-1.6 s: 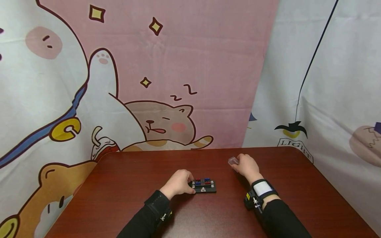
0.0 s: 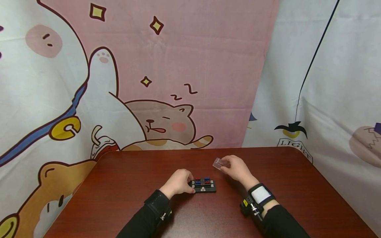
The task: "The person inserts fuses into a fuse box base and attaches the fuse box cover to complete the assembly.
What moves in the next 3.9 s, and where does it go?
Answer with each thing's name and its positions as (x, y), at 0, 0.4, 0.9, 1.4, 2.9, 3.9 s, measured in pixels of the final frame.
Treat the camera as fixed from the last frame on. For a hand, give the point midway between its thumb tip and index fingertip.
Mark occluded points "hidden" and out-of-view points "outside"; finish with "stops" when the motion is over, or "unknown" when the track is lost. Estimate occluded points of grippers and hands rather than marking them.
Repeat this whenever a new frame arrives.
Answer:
clear plastic fuse box cover: (220, 164) (212, 167) (207, 171) (203, 176) (201, 181) (201, 180)
right hand: (221, 166) (214, 170) (207, 173) (203, 178) (201, 182) (201, 182)

